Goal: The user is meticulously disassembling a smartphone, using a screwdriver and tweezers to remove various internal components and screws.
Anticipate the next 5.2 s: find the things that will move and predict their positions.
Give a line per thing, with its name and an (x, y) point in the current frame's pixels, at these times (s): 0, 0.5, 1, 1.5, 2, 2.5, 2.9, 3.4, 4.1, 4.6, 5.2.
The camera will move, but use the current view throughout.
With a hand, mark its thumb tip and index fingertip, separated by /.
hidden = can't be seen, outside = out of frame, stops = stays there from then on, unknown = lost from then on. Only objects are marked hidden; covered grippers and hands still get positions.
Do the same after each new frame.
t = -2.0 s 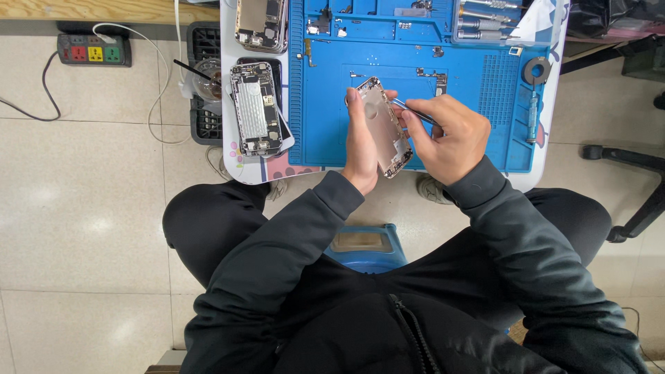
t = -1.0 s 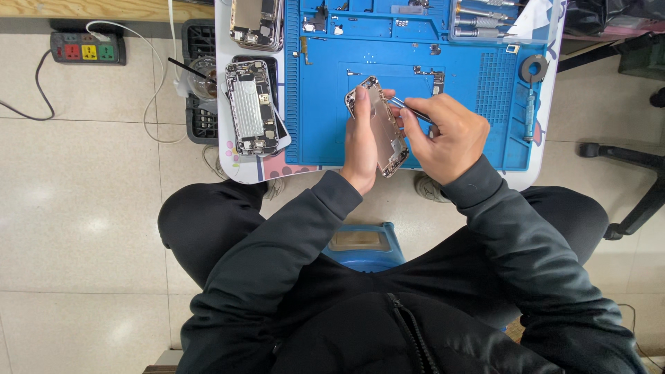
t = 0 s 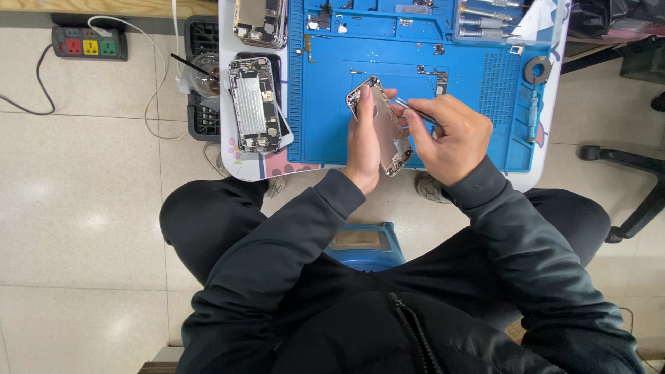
silver phone back housing: (383, 126) (385, 130) (396, 143) (393, 129) (390, 105) (405, 104) (399, 97) (390, 99) stops
curved metal tweezers: (420, 113) (394, 42) (350, 42) (401, 35) (458, 114) (462, 116) (470, 92) (444, 87) (509, 119) (505, 123) (505, 129)
left hand: (365, 89)/(396, 90) (388, 106)/(395, 100) (399, 116)/(408, 109) (391, 104)/(417, 110) (391, 84)/(411, 81) (419, 101)/(422, 74) (391, 91)/(378, 66) (363, 97)/(368, 86) (359, 101)/(378, 80) (354, 104)/(373, 90) (362, 106)/(364, 103)
right hand: (409, 106)/(407, 103) (393, 40)/(393, 38) (349, 41)/(351, 40) (412, 38)/(401, 46) (430, 121)/(426, 122) (430, 122)/(427, 118) (446, 93)/(442, 91) (428, 87)/(426, 79) (499, 114)/(503, 117) (507, 108)/(519, 113) (535, 114)/(544, 120)

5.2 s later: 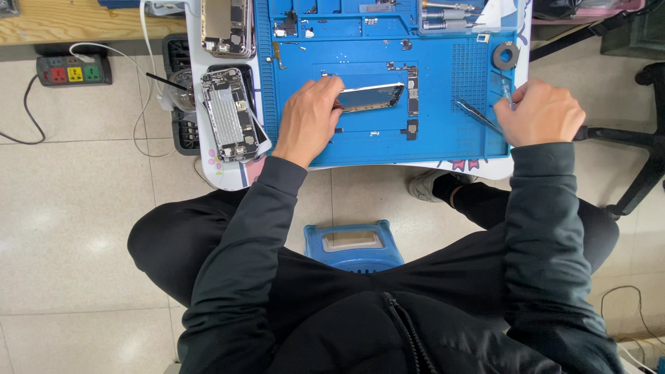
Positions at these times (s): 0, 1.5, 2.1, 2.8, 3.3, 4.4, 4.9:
silver phone back housing: (364, 99) (344, 100) stops
blue precision screwdriver: (508, 97) (361, 83) (359, 84) hidden hidden hidden hidden
left hand: (334, 107)/(334, 103) (336, 109)/(332, 101) (336, 108)/(332, 103) (335, 107)/(334, 99) (338, 108)/(335, 98) (339, 108)/(339, 89) (338, 110)/(335, 100)
right hand: (507, 100)/(517, 105) (345, 89)/(354, 89) (346, 90)/(354, 90) (342, 82)/(356, 83) (343, 82)/(348, 74) (353, 85)/(345, 81) (342, 82)/(347, 71)

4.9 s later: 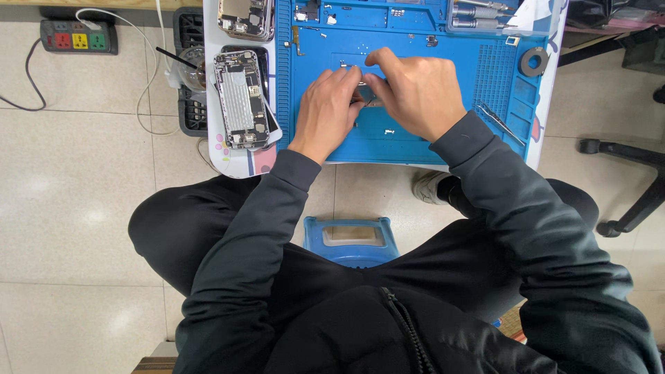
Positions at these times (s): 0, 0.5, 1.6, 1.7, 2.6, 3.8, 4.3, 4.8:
left hand: (358, 104)/(356, 93) (357, 102)/(359, 86) (355, 102)/(362, 78) (355, 102)/(355, 92) (356, 102)/(355, 90) (353, 102)/(356, 92) (355, 104)/(354, 95) (357, 106)/(352, 97)
right hand: (367, 74)/(373, 63) (378, 76)/(369, 76) (380, 81)/(369, 78) (359, 80)/(375, 75) (365, 81)/(374, 81) (376, 85)/(371, 79) (370, 89)/(376, 80) (388, 97)/(386, 88)

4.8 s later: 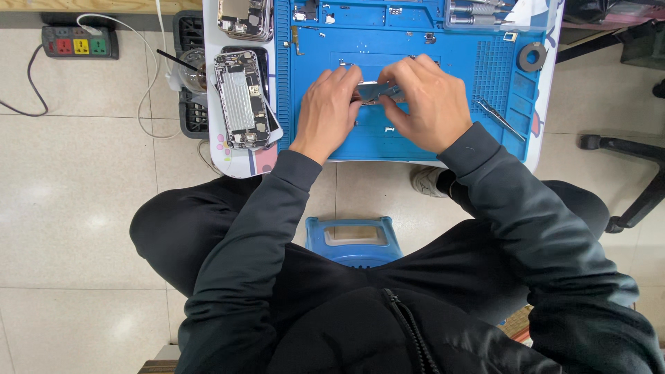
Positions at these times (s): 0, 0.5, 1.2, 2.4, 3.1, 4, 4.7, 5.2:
blue precision screwdriver: (395, 91) (403, 99) (405, 101) (407, 110) (406, 111) (431, 82) (555, 61) (543, 88)
left hand: (357, 103)/(351, 94) (352, 101)/(353, 95) (367, 107)/(357, 94) (371, 110)/(358, 94) (372, 105)/(361, 95) (349, 109)/(360, 85) (353, 103)/(353, 90) (353, 100)/(354, 90)
right hand: (388, 94)/(386, 84) (393, 105)/(395, 92) (390, 104)/(398, 94) (389, 108)/(400, 107) (388, 110)/(411, 114) (397, 92)/(403, 85) (548, 67)/(557, 49) (536, 93)/(548, 80)

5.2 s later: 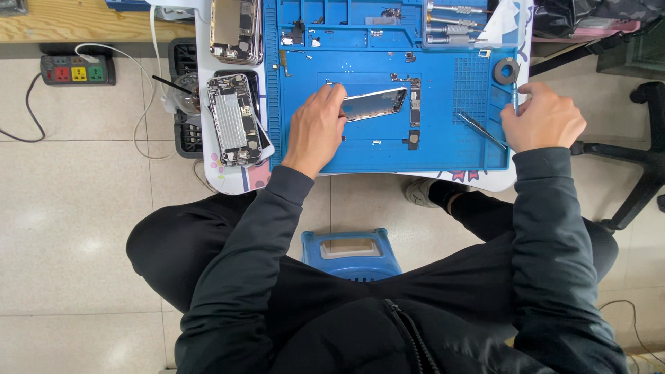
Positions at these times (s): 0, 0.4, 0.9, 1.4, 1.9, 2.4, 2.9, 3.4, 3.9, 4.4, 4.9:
curved metal tweezers: (481, 130) (481, 130) (457, 110) (381, 129) (381, 129) (381, 129) (484, 80) (484, 82) (481, 83) (484, 97) (470, 122)
blue precision screwdriver: (515, 100) (505, 110) (505, 110) (505, 110) (505, 110) (505, 110) hidden hidden hidden hidden hidden
right hand: (512, 105)/(522, 92) (490, 94)/(498, 91) (455, 115)/(463, 111) (382, 128)/(381, 126) (382, 129)/(380, 127) (383, 127)/(380, 127) (475, 74)/(474, 75) (479, 77)/(481, 74) (476, 78)/(479, 76) (477, 92)/(482, 87) (489, 98)/(501, 97)

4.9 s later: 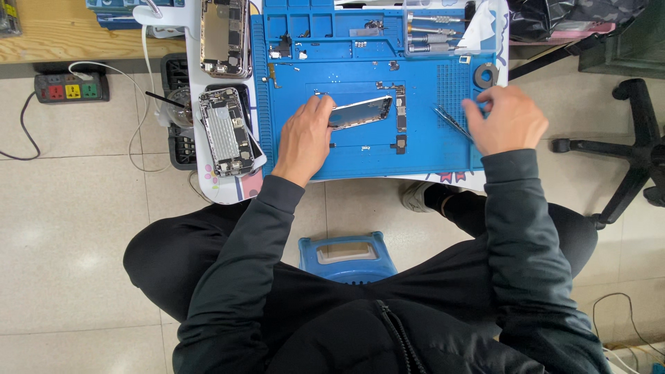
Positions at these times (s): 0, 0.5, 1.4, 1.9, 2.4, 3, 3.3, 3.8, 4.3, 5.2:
silver phone back housing: (356, 113) (356, 114) (345, 116) (329, 120) (330, 121) (326, 123) stops
blue precision screwdriver: hidden (491, 106) (374, 102) (332, 102) (333, 103) hidden hidden hidden hidden hidden
left hand: (326, 130)/(331, 113) (311, 128)/(334, 111) (306, 136)/(329, 110) (313, 135)/(325, 102) (314, 140)/(324, 99) (312, 136)/(328, 91) (307, 131)/(317, 127) (309, 128)/(320, 125) (310, 127)/(316, 120) (307, 128)/(316, 121)
right hand: (470, 103)/(481, 102) (487, 117)/(496, 122) (365, 102)/(368, 100) (324, 105)/(330, 105) (325, 109)/(329, 106) (326, 100)/(326, 98) (314, 97)/(320, 92) (313, 104)/(323, 96) (308, 107)/(318, 99) (318, 103)/(317, 100)

